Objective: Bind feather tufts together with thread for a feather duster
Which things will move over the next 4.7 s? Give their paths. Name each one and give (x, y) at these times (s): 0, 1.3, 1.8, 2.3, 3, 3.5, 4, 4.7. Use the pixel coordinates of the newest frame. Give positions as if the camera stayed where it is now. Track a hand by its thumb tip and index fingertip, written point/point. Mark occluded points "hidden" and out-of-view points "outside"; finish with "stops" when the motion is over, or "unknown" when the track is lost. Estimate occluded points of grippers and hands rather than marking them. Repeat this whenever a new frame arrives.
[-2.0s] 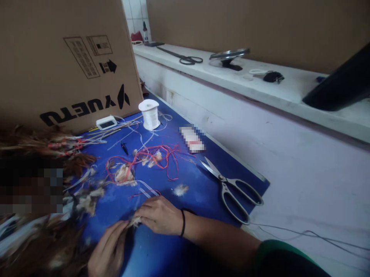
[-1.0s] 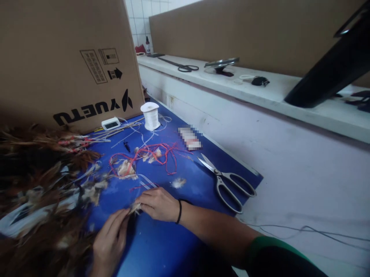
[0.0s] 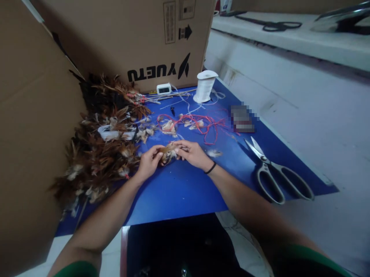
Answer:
brown and cream feather bundle: (169, 154) (176, 153) (174, 152) (172, 151) (176, 148) stops
small tan feather tuft: hidden hidden hidden hidden (157, 135) (162, 138) (167, 135) (154, 134)
left hand: (163, 153)/(165, 148) (174, 146)/(175, 144) (167, 148)/(172, 144) (161, 144)/(160, 140) (151, 139)/(151, 138) (155, 140)/(155, 136) (157, 141)/(155, 138) (155, 140)/(152, 139)
right hand: (175, 151)/(172, 145) (178, 149)/(173, 148) (177, 149)/(172, 147) (181, 146)/(176, 145) (184, 145)/(181, 145) (186, 144)/(183, 143) (190, 140)/(183, 138) (175, 122)/(169, 121)

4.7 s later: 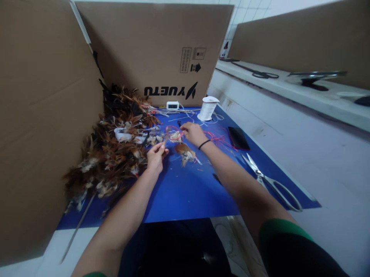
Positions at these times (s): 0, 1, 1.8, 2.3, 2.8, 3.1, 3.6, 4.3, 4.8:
small tan feather tuft: (166, 139) (166, 138) (176, 146) (178, 145) stops
left hand: (166, 144)/(163, 143) (167, 143)/(165, 145) (177, 149)/(174, 149) (176, 148)/(173, 150) (176, 149)/(174, 150) (177, 149)/(175, 150) (176, 148)/(175, 151) (177, 149)/(176, 153) (179, 149)/(178, 155)
right hand: (185, 131)/(179, 130) (183, 134)/(184, 134) (177, 152)/(177, 150) (180, 149)/(181, 149) (179, 150)/(181, 151) stops

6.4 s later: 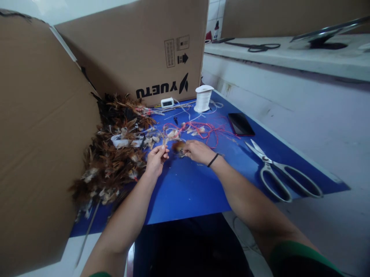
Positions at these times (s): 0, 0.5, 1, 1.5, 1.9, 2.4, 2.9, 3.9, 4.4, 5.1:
small tan feather tuft: (166, 142) (166, 141) (171, 142) (174, 143) (174, 142) (174, 142) (174, 143) (170, 140) (172, 141) (175, 146)
loose whitish feather: (216, 155) (216, 155) (216, 155) (216, 155) (216, 155) (216, 155) (216, 155) (216, 155) (212, 157) (178, 147)
left hand: (166, 146)/(167, 147) (167, 146)/(167, 147) (170, 147)/(169, 148) (170, 149)/(171, 147) (170, 149)/(171, 147) (170, 149)/(172, 148) (170, 150)/(173, 148) (166, 147)/(169, 148) (169, 148)/(171, 150) (174, 150)/(175, 152)
right hand: (188, 152)/(185, 155) (177, 144)/(177, 145) (173, 146)/(176, 148) (173, 147)/(176, 148) (173, 147)/(176, 149) (172, 146)/(175, 150) (173, 146)/(176, 150) (214, 149)/(210, 149) (218, 156)/(216, 159) (182, 149)/(178, 151)

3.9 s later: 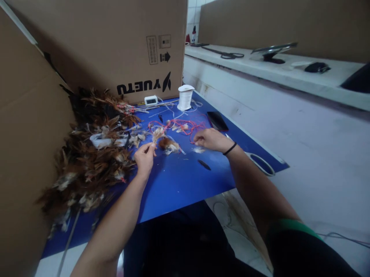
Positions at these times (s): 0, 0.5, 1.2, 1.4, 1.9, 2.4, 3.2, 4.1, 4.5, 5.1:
small tan feather tuft: (157, 137) (159, 138) (162, 143) (163, 143) (165, 144) (165, 145) (165, 144) (161, 142) stops
loose whitish feather: (199, 150) (196, 151) (165, 144) hidden hidden hidden hidden hidden hidden hidden
left hand: (154, 144)/(156, 146) (157, 145)/(158, 147) (162, 147)/(162, 149) (162, 147)/(163, 151) (164, 148)/(165, 151) (165, 149)/(166, 153) (164, 148)/(164, 151) (162, 147)/(161, 148) stops
right hand: (197, 144)/(194, 144) (201, 151)/(199, 153) (169, 145)/(166, 147) (169, 146)/(166, 148) (169, 148)/(166, 149) (168, 149)/(165, 149) (175, 142)/(171, 143) (187, 126)/(185, 126) (184, 125)/(187, 125) (180, 127)/(179, 129)

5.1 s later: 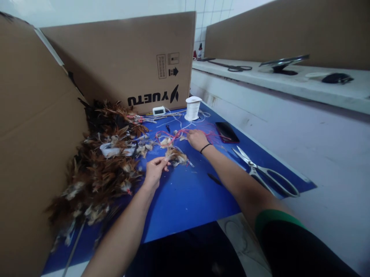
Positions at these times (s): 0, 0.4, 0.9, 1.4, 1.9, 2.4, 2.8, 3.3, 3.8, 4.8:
small tan feather tuft: (169, 154) (169, 153) (169, 154) (168, 153) (167, 152) (175, 161) (171, 159) (167, 158) (165, 163) (171, 154)
loose fluffy cream feather: hidden (191, 133) (187, 141) (189, 139) (190, 141) (178, 151) (181, 147) (171, 156) hidden hidden
left hand: (169, 159)/(169, 160) (169, 158)/(169, 160) (169, 158)/(169, 160) (169, 158)/(168, 159) (167, 157)/(166, 158) (173, 161)/(172, 162) (168, 159)/(166, 159) (165, 156)/(162, 157) (165, 157)/(163, 157) (170, 158)/(168, 160)
right hand: (187, 138)/(187, 139) (191, 131)/(190, 134) (190, 139)/(189, 135) (193, 137)/(195, 137) (192, 139)/(194, 139) (180, 151)/(182, 150) (184, 147)/(185, 146) (175, 159)/(176, 155) (170, 165)/(168, 165) (172, 156)/(174, 155)

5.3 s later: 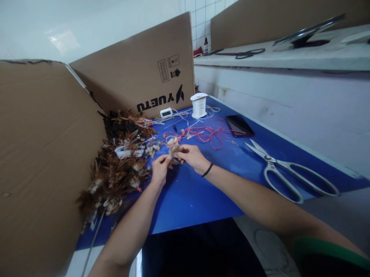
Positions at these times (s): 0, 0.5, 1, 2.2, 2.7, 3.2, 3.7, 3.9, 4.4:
small tan feather tuft: (174, 151) (174, 151) (171, 149) (168, 149) (172, 151) (178, 157) (184, 164) stops
loose small tan feather: hidden hidden hidden (189, 140) (183, 146) (183, 147) (181, 151) (181, 157) (182, 159)
left hand: (172, 156)/(173, 158) (172, 156)/(173, 157) (170, 155)/(170, 156) (168, 154)/(169, 157) (172, 156)/(173, 158) (177, 159)/(178, 161) (183, 164)/(183, 165) stops
right hand: (174, 154)/(176, 154) (172, 155)/(177, 156) (177, 153)/(177, 151) (189, 142)/(191, 142) (183, 146)/(184, 144) (181, 147)/(182, 146) (180, 149)/(181, 148) (179, 158)/(180, 157) (179, 160)/(180, 160)

